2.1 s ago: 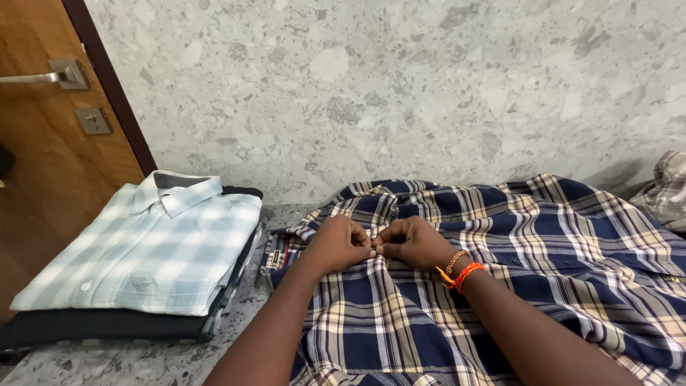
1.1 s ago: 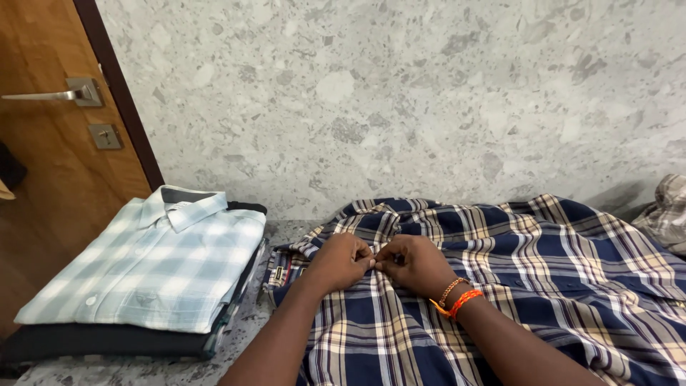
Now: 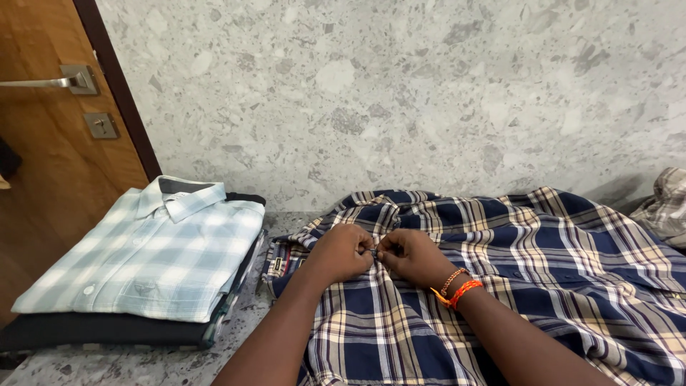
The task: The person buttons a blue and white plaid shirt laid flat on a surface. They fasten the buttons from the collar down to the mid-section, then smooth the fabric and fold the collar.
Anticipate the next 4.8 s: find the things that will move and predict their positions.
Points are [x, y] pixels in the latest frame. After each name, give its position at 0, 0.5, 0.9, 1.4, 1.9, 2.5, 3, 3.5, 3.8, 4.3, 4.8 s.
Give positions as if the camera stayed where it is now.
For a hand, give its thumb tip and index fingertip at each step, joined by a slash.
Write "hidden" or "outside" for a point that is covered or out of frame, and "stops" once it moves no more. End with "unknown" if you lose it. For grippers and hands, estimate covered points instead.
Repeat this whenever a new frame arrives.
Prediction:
navy blue and white plaid shirt: [491, 279] [491, 281] [491, 282] [494, 284] [482, 286] [486, 287] [487, 286] [481, 281] stops
left hand: [369, 257]/[369, 248] [369, 256]/[367, 253] [372, 252]/[366, 251] [362, 261]/[358, 241] [316, 235]/[317, 217] [347, 247]/[320, 272] [344, 274]/[340, 260] [326, 263]/[322, 247] [330, 266]/[312, 250] [316, 255]/[311, 248] [320, 244]/[328, 219]
right hand: [379, 255]/[383, 250] [382, 257]/[385, 250] [383, 259]/[382, 251] [381, 279]/[389, 242] [413, 276]/[415, 249] [426, 265]/[440, 261] [414, 267]/[438, 276] [407, 269]/[419, 261] [363, 243]/[374, 220] [343, 260]/[337, 249] [365, 288]/[353, 269]

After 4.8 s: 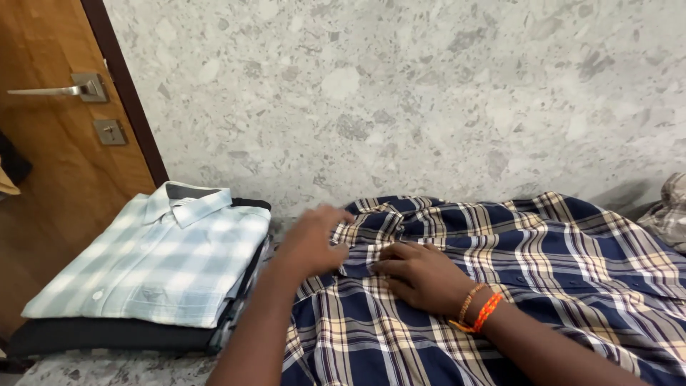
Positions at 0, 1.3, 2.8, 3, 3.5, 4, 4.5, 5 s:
left hand: [341, 247]/[348, 223] [400, 288]/[404, 269] [413, 278]/[418, 269] [414, 278]/[417, 269] [420, 270]/[423, 269] [420, 269]/[419, 268] [421, 275]/[419, 268] [416, 271]/[414, 267]
right hand: [387, 292]/[374, 273] [436, 279]/[424, 277] [439, 268]/[435, 264] [442, 268]/[435, 260] [434, 267]/[433, 268] [434, 258]/[433, 271] [425, 267]/[433, 275] [427, 265]/[426, 266]

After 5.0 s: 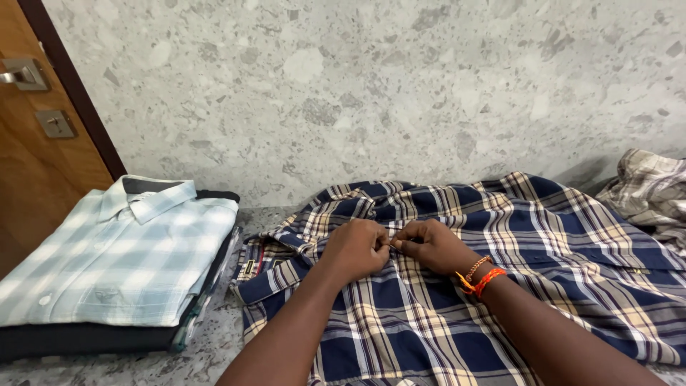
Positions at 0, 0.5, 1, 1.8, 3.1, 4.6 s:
left hand: [385, 251]/[383, 247] [385, 250]/[383, 249] [385, 251]/[386, 243] [329, 220]/[334, 210] [355, 267]/[368, 254] [429, 369]/[455, 320]
right hand: [396, 244]/[395, 246] [398, 253]/[396, 251] [398, 249]/[399, 245] [405, 256]/[399, 247] [404, 268]/[389, 257] [476, 276]/[461, 241]

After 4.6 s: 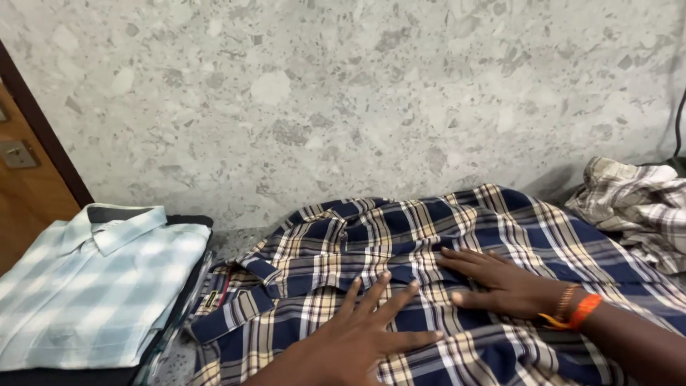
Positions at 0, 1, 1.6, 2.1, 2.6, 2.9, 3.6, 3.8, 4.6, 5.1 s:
navy blue and white plaid shirt: [434, 284] [421, 275] [417, 275] [422, 274] [419, 276] [423, 278] [431, 282] [431, 283] [437, 287] [438, 285]
left hand: outside/[434, 338] [508, 288]/[503, 296] [557, 345]/[563, 339] [558, 353]/[564, 342] [499, 330]/[493, 294] [501, 385]/[511, 336] [365, 277]/[371, 266] [370, 281]/[390, 260] [400, 286]/[405, 272] [398, 274]/[398, 272]
right hand: [455, 290]/[440, 254] [529, 333]/[536, 297] [565, 268]/[584, 243] [633, 271]/[620, 250] [522, 270]/[515, 256] [455, 285]/[446, 243] [410, 285]/[407, 269] [412, 285]/[407, 276] [416, 283]/[420, 275] [415, 277]/[416, 275]

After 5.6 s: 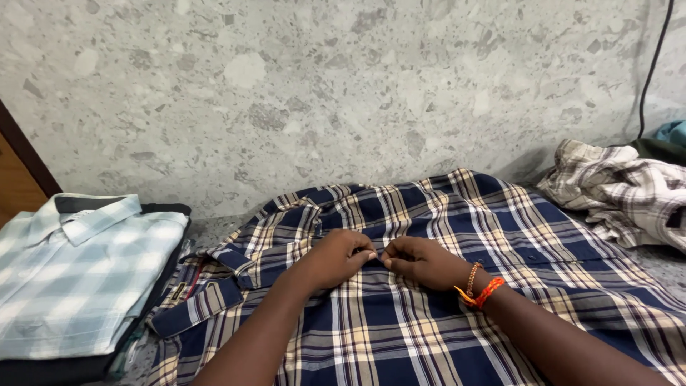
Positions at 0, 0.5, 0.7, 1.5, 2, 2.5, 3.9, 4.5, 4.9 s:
left hand: [375, 256]/[374, 256] [323, 257]/[333, 249] [353, 261]/[352, 251] [376, 265]/[372, 263] [382, 268]/[377, 271] [383, 266]/[383, 261] [384, 259]/[379, 260] [383, 252]/[375, 260] [358, 256]/[361, 244]

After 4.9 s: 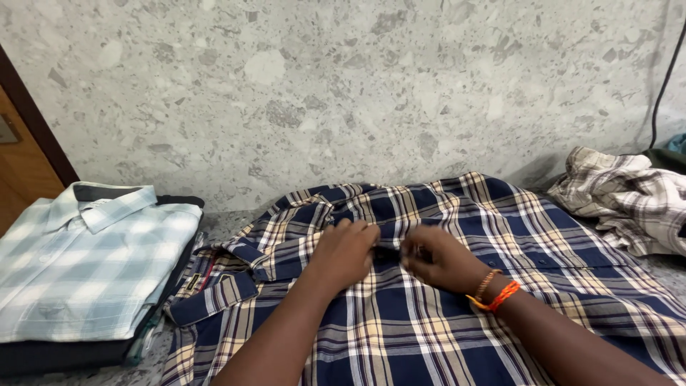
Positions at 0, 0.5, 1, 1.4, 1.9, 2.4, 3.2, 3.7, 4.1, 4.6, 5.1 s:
left hand: [367, 255]/[371, 243] [300, 246]/[303, 233] [276, 235]/[273, 229] [346, 280]/[382, 226] [359, 272]/[349, 239] [357, 267]/[351, 227] [414, 274]/[408, 253] [430, 266]/[438, 256] [431, 267]/[429, 268] [435, 270]/[434, 269] [434, 271]/[436, 271]
right hand: [402, 266]/[408, 258] [398, 279]/[393, 264] [404, 273]/[403, 239] [392, 293]/[382, 250] [409, 283]/[406, 238] [398, 274]/[401, 235] [432, 239]/[431, 235] [444, 265]/[438, 263] stops

